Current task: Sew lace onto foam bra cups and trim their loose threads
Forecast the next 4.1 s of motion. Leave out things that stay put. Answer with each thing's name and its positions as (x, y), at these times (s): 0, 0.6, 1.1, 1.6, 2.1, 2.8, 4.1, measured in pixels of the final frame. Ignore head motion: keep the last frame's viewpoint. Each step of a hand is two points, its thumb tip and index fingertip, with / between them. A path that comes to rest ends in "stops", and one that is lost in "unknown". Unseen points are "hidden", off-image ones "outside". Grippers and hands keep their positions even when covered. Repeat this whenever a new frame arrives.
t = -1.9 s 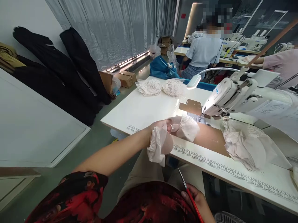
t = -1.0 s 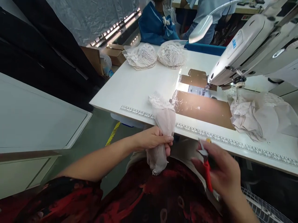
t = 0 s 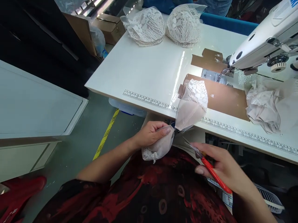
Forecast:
red and yellow scissors: (207, 164) (188, 149) (187, 148) (194, 155) (209, 150) (203, 153) (197, 158)
lace-covered foam bra cup: (158, 147) (160, 148) (161, 148) (161, 145) (184, 157) hidden hidden
lace-covered foam bra cup: (192, 104) (192, 104) (192, 104) (192, 104) (193, 119) (186, 153) (181, 153)
left hand: (172, 130)/(171, 133) (174, 131)/(174, 135) (175, 131)/(173, 136) (173, 130)/(173, 132) (189, 155)/(189, 158) (188, 158)/(186, 161) (184, 146)/(188, 149)
right hand: (194, 164)/(190, 144) (178, 152)/(176, 136) (178, 151)/(175, 139) (184, 156)/(182, 145) (194, 144)/(196, 142) (189, 149)/(189, 138) (188, 163)/(184, 144)

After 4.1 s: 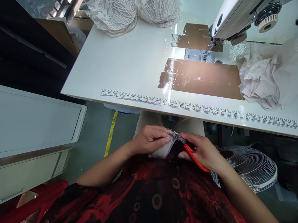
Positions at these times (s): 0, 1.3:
right hand: (179, 155)/(175, 137) (190, 142)/(189, 141)

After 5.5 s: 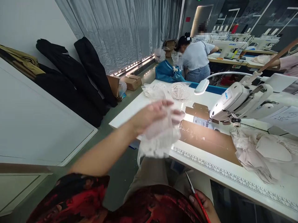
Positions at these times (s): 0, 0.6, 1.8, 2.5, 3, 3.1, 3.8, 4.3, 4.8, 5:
red and yellow scissors: (197, 197) (189, 178) (172, 186) (171, 185) (179, 191) (182, 194) (193, 202) (193, 206) (186, 200) (185, 199)
lace-covered foam bra cup: (156, 139) (153, 186) (148, 186) (150, 183) hidden hidden hidden hidden hidden hidden
lace-covered foam bra cup: (169, 121) (167, 135) (168, 143) (168, 143) (169, 143) (171, 142) (157, 179) (158, 181) stops
left hand: (170, 113)/(173, 105) (160, 167)/(159, 163) (155, 168)/(156, 173) (156, 167)/(151, 177) (155, 160)/(157, 162) (161, 160)/(163, 163) (164, 169)/(169, 175) (164, 176)/(169, 177) (165, 180)/(171, 182) (165, 180)/(172, 181)
right hand: (190, 196)/(186, 194) (181, 173)/(180, 158) (163, 191)/(162, 175) (163, 185)/(164, 176) (171, 192)/(169, 180) (173, 194)/(171, 183) (182, 201)/(180, 186) (181, 206)/(178, 193) (175, 203)/(173, 184) (175, 202)/(173, 185)

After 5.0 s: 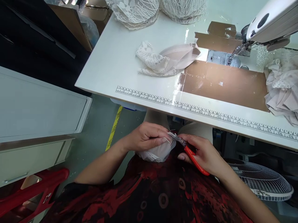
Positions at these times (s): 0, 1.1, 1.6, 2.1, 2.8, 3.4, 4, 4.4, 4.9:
red and yellow scissors: (189, 152) (200, 150) (204, 148) (216, 146) (214, 150) (200, 149) (199, 149) (196, 148) (204, 155)
lace-covered foam bra cup: (157, 149) hidden hidden outside hidden hidden hidden hidden hidden
lace-covered foam bra cup: (161, 61) (161, 61) (161, 61) (161, 61) (161, 61) (163, 67) (158, 60) outside (148, 142)
lace-covered foam bra cup: (182, 56) (182, 56) (182, 56) (182, 56) (182, 56) (182, 56) (175, 55) outside (167, 87)
right hand: (178, 156)/(175, 141) (190, 152)/(190, 149) (198, 151)/(199, 147) (212, 150)/(206, 144) (207, 156)/(197, 145) (193, 151)/(187, 142) (190, 152)/(186, 143) (187, 150)/(184, 141) (191, 157)/(185, 141)

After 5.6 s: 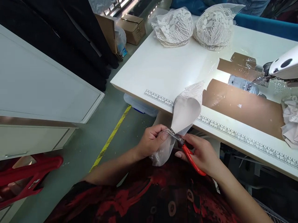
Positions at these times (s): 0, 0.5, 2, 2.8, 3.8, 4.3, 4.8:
red and yellow scissors: (187, 152) (186, 150) (201, 164) (195, 164) (199, 160) outside outside
lace-covered foam bra cup: (187, 110) (187, 110) (169, 151) (169, 154) (180, 150) hidden hidden
left hand: (171, 132)/(169, 137) (169, 132)/(169, 137) (178, 148)/(188, 149) (175, 152)/(186, 153) (181, 149)/(192, 150) unknown
right hand: (176, 153)/(175, 140) (175, 153)/(175, 144) (193, 164)/(189, 154) (187, 167)/(183, 151) (193, 160)/(190, 150) outside outside

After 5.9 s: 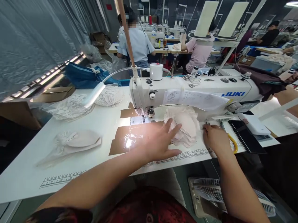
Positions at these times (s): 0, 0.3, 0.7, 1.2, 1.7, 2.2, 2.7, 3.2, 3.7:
lace-covered foam bra cup: (74, 142) (74, 142) (74, 142) (67, 145) (61, 145) (56, 157) (108, 152) (127, 162) (126, 164)
black thread snips: (208, 126) (207, 128) (193, 134) (175, 141) (178, 143) stops
pile of pale pink bra cups: (182, 125) (186, 120) (183, 121) stops
left hand: (178, 152)/(179, 126) (176, 132)/(181, 115) (157, 160)/(161, 143) (73, 140)/(76, 144) (66, 139)/(72, 144) (59, 145)/(67, 135) (108, 161)/(113, 161) (89, 204)/(128, 164) (119, 153)/(120, 163)

